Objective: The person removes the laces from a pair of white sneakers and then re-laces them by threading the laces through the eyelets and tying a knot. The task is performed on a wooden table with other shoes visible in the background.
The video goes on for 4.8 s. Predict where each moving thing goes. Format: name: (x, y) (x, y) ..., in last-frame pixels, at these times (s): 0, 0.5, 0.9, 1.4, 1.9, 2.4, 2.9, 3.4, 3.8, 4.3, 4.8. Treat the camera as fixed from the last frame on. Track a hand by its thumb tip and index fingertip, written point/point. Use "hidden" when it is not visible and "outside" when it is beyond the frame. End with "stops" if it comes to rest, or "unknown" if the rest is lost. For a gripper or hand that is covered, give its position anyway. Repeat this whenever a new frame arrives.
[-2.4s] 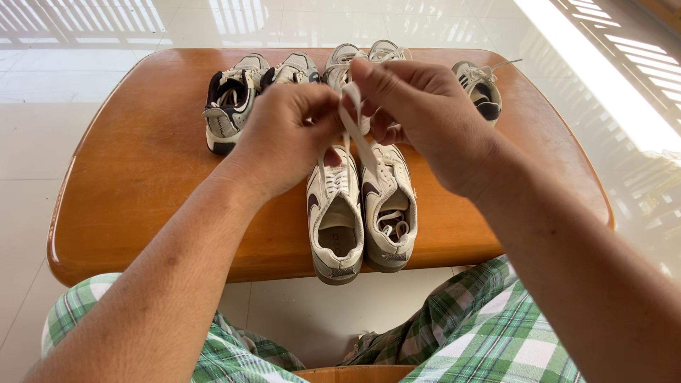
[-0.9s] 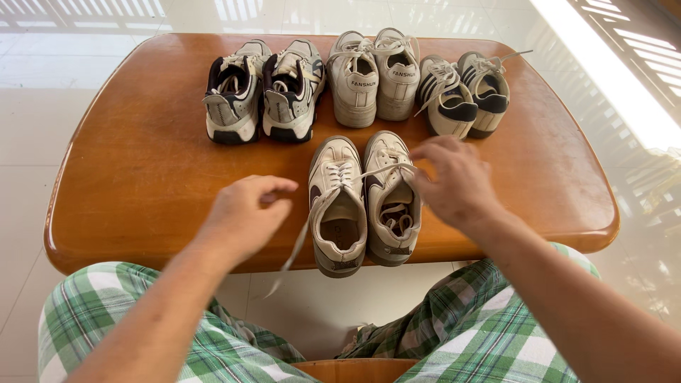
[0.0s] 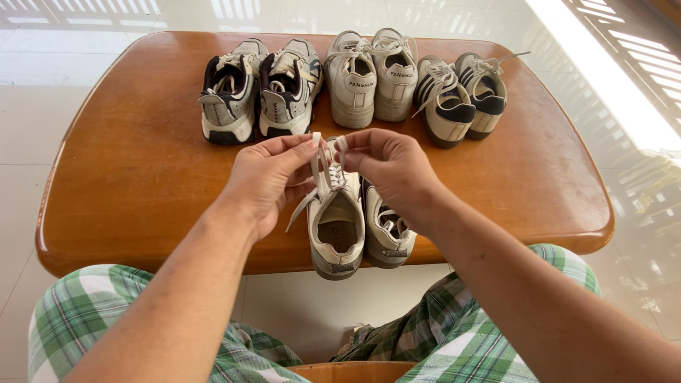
white sneaker with dark swoosh: (336, 213) (336, 213) (336, 213) (336, 213) (336, 213) (337, 206) (282, 209) (264, 210) stops
white sneaker with dark swoosh: (388, 218) (388, 218) (388, 218) (388, 218) (388, 218) (388, 218) (396, 202) (365, 203) (349, 200) (355, 207) (354, 205)
white shoelace: (329, 165) (333, 171) (349, 168) (348, 178) (345, 187) (344, 181) (287, 186) (267, 184) (258, 184) stops
white shoelace: (392, 222) (392, 222) (392, 222) (392, 222) (392, 222) (393, 222) (394, 221) (363, 220) (355, 219) (354, 196) (312, 109)
left hand: (312, 146)/(314, 146) (335, 148)/(340, 147) (333, 168)/(338, 161) (335, 181)/(328, 177) (289, 196)/(289, 201) (322, 215)/(316, 189) (249, 210)/(250, 187) (230, 217)/(227, 191) (347, 225)/(333, 215) (353, 190)/(346, 186) (129, 35)/(165, 44)
right hand: (346, 152)/(340, 150) (339, 175)/(348, 163) (356, 158)/(348, 150) (354, 181)/(355, 180) (396, 182)/(396, 181) (353, 220)/(356, 189) (405, 207)/(415, 167) (382, 213)/(383, 176) (356, 201)/(363, 178) (363, 178)/(364, 162) (421, 130)/(420, 161)

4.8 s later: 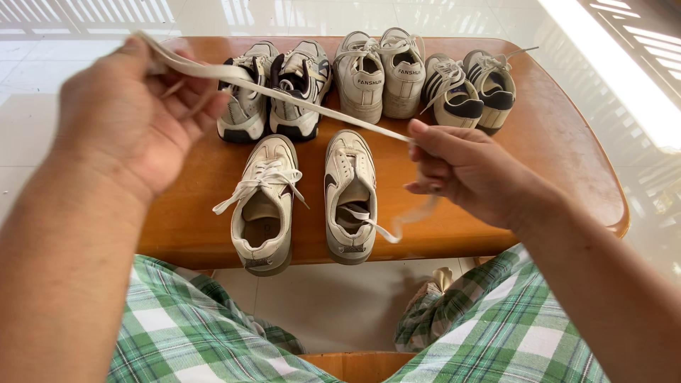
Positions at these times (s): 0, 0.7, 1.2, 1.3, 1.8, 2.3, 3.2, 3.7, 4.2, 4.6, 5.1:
white sneaker with dark swoosh: (350, 197) (350, 197) (350, 197) (350, 197) (350, 197) (350, 197) (355, 211) (362, 222) (359, 223) (361, 223) (355, 220)
white shoelace: (309, 106) (376, 152) (325, 132) (318, 132) (362, 147) (376, 163) (330, 170) (344, 180) (344, 181) (359, 180) (465, 128)
left hand: (140, 42)/(173, 50) (292, 118)/(286, 100) (204, 116)/(219, 131) (189, 122)/(196, 126) (327, 145)/(335, 151) (367, 176)/(378, 161) (327, 168)/(327, 175) (336, 183)/(335, 182) (344, 178)/(340, 184) (361, 201)/(338, 167) (350, 197)/(331, 174)
right hand: (418, 125)/(418, 156) (400, 144)/(403, 160) (454, 145)/(451, 169) (453, 142)/(447, 166) (390, 148)/(385, 167) (368, 166)/(372, 125) (372, 206)/(364, 175) (357, 193)/(358, 186) (355, 191)/(355, 185) (366, 181)/(367, 184) (604, 80)/(581, 89)

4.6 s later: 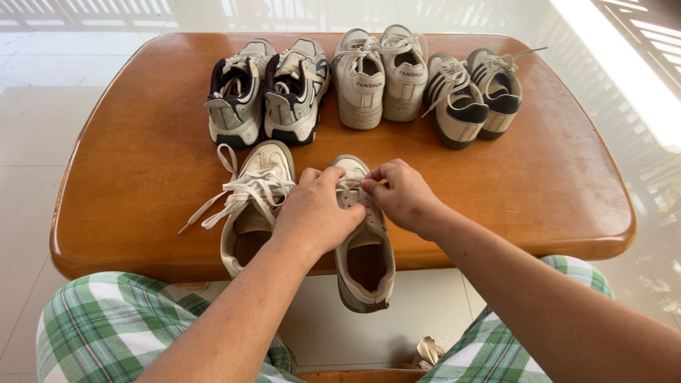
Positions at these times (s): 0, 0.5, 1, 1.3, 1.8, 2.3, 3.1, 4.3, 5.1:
white shoelace: (360, 185) (471, 132) (413, 144) (326, 159) (342, 194) (350, 189) (370, 182) (360, 179) (485, 164)
left hand: (362, 208)/(338, 172) (350, 204)/(331, 179) (405, 146)/(407, 131) (251, 79)/(256, 93) (339, 149)/(337, 153) (348, 189)/(346, 191) (363, 187)/(361, 190) (360, 189)/(356, 192) (361, 206)/(338, 173)
right hand: (367, 186)/(368, 188) (619, 83)/(595, 93) (451, 128)/(444, 135) (393, 136)/(393, 145) (358, 193)/(379, 188) (356, 197)/(382, 202) (380, 188)/(380, 204) (369, 181)/(366, 181) outside

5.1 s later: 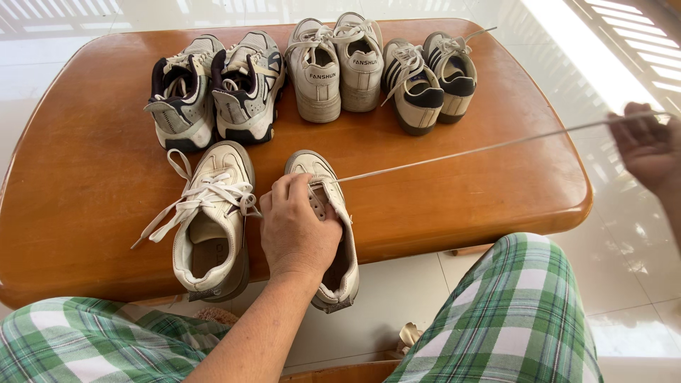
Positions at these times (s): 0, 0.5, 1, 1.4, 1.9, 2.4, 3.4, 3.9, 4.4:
white shoelace: (458, 155) (374, 198) (384, 164) (387, 198) (331, 187) (335, 188) (310, 113) (337, 108) (331, 72)
left hand: (331, 208)/(305, 175) (342, 210)/(302, 162) (325, 211)/(297, 169) (326, 205)/(299, 175) (288, 195)/(276, 182) (305, 142)/(302, 167) (295, 70)/(339, 95) (298, 207)/(329, 226) (230, 165)/(253, 181)
right hand: (669, 119)/(645, 109) (392, 182)/(396, 165) (419, 150)/(423, 149) (433, 183)/(438, 157) (351, 185)/(370, 191) (346, 142)/(316, 179) unknown

